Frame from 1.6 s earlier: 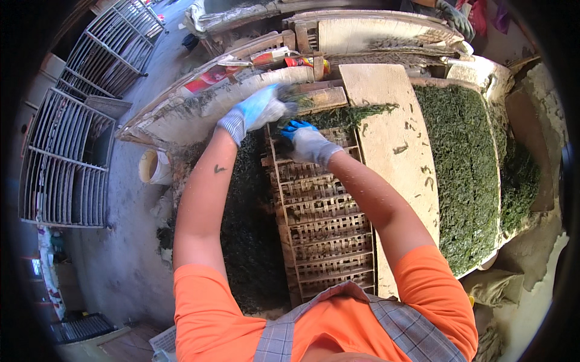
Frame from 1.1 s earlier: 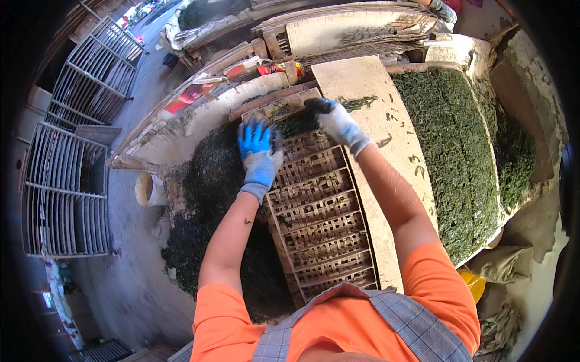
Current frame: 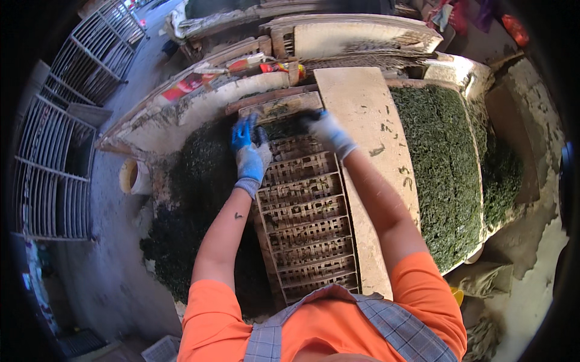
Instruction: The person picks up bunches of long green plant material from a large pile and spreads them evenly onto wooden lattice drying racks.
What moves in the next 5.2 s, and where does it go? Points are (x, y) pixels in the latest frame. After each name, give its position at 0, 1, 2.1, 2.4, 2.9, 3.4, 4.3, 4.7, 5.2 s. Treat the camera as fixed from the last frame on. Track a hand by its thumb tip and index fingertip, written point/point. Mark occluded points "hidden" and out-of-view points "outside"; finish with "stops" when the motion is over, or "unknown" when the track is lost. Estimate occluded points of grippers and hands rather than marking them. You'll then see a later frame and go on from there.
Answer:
flat wooden pressing block: (281, 107) (251, 118) (275, 132) stops
bunch of long green strands: hidden hidden hidden hidden (192, 263) (138, 278) (136, 271) (164, 299) (91, 339)
left hand: (258, 132)/(256, 116) (265, 154)/(255, 135) (259, 297)/(261, 289) (270, 297)/(278, 291) (208, 305)/(209, 297) (156, 294)/(168, 288) (173, 292)/(164, 277) (138, 282)/(142, 278) unknown
right hand: (299, 124)/(293, 118) (281, 101)/(276, 92) (235, 224)/(223, 208) (243, 299)/(223, 276) (200, 262)/(190, 253) (124, 255)/(123, 251) (124, 269)/(125, 262) (211, 297)/(188, 280) (222, 293)/(209, 281)

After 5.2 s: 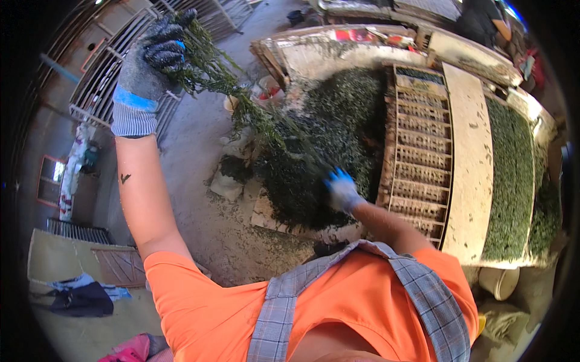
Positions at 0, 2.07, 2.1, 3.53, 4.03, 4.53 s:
bunch of long green strands: (231, 95) (290, 72) (303, 68) (451, 120) (427, 114) (421, 101)
left hand: (169, 35)/(191, 26) (275, 3)/(290, 3) (286, 1)/(300, 1) (446, 118)/(448, 118) (415, 114)/(417, 115) (409, 112)/(409, 95)
right hand: (328, 191)/(322, 175) (314, 97)/(300, 86) (319, 98)/(307, 87) (469, 107)/(460, 99) (447, 107)/(442, 102) (429, 106)/(427, 101)

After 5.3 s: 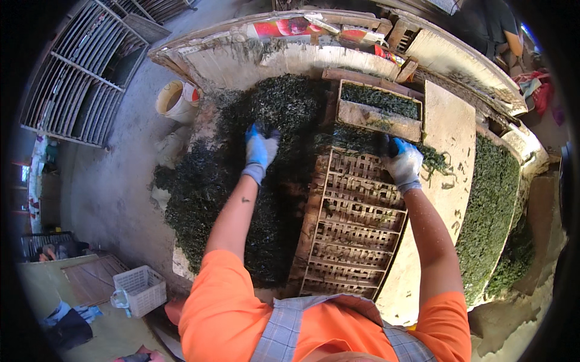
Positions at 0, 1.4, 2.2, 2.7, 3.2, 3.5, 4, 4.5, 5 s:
bunch of long green strands: (362, 140) (381, 146) (370, 140) (369, 140) (357, 138) (370, 138) (389, 145) stops
left hand: (277, 126)/(265, 116) (351, 152)/(361, 130) (308, 138)/(309, 121) (352, 102)/(359, 97) (292, 132)/(295, 116) (345, 160)/(351, 142) (377, 166)/(386, 144) (392, 140)/(396, 127) (390, 149)/(391, 136)
right hand: (382, 148)/(389, 145) (380, 164)/(378, 145) (334, 158)/(332, 136) (369, 167)/(369, 146) (369, 139)/(365, 123) (390, 142)/(384, 132) (417, 142)/(413, 133) (387, 157)/(396, 139) (362, 167)/(377, 151)

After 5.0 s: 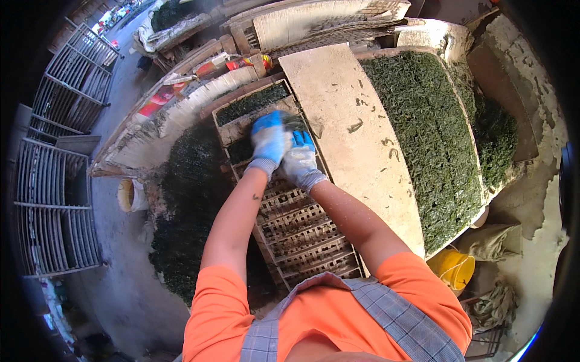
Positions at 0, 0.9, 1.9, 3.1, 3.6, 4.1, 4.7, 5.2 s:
flat wooden pressing block: (248, 123) (248, 123) (258, 139) (266, 142) stops
bunch of long green strands: (288, 129) (249, 148) hidden hidden hidden hidden hidden hidden
bunch of long green strands: hidden hidden hidden hidden hidden (173, 290) (142, 293) (158, 302)
left hand: (286, 133)/(281, 123) (248, 174)/(236, 152) (266, 160)/(250, 142) (267, 269)/(268, 267) (248, 310)/(249, 306) (221, 316)/(219, 310) (163, 313)/(152, 291) (168, 312)/(135, 303)
right hand: (275, 163)/(281, 141) (258, 144)/(255, 138) (277, 129)/(274, 128) (317, 227)/(323, 211) (222, 297)/(199, 281) (185, 289)/(174, 277) (130, 289)/(114, 281) (161, 296)/(145, 289)

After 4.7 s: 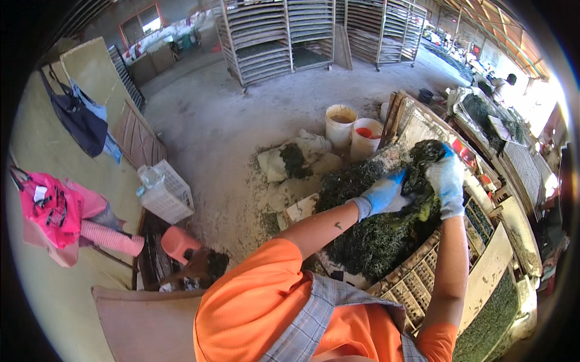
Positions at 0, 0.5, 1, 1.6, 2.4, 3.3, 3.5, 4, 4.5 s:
bunch of long green strands: (420, 172) (409, 184) (409, 211) (433, 175) (408, 180) (422, 137) (426, 127) (392, 145) (400, 150)
left hand: (401, 189)/(398, 175) (404, 193)/(403, 161) (405, 199)/(408, 210) (429, 105)/(440, 107) (387, 204)/(394, 210) (442, 52)/(450, 60) (446, 48)/(455, 56) (412, 63)/(425, 72) (418, 104)/(425, 112)
right hand: (430, 163)/(429, 148) (415, 188)/(415, 173) (411, 219)/(413, 209) (377, 237)/(379, 235) (423, 153)/(423, 151) (375, 225)/(381, 213) (376, 248)/(376, 248) (383, 208)/(384, 207) (389, 181)/(388, 171)

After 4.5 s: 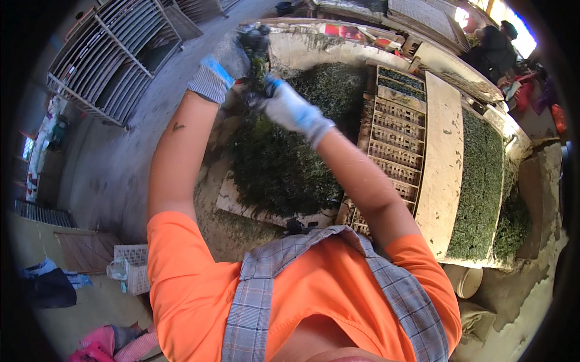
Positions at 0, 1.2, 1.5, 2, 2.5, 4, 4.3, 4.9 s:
bunch of long green strands: (256, 81) (300, 143) (288, 121) (281, 131) (240, 107) (295, 96) (283, 102) (243, 84)
left hand: (238, 28)/(253, 29) (283, 113)/(296, 113) (241, 79)/(260, 74) (227, 99)/(237, 94) (266, 146)/(273, 144) (240, 110)/(251, 103) (301, 114)/(312, 115) (202, 25)/(228, 19)
right hand: (273, 115)/(265, 107) (335, 122)/(330, 115) (334, 140)/(328, 135) (328, 96)/(313, 89) (183, 74)/(174, 76) (311, 74)/(309, 72) (286, 75)/(285, 59) (288, 155)/(281, 143)

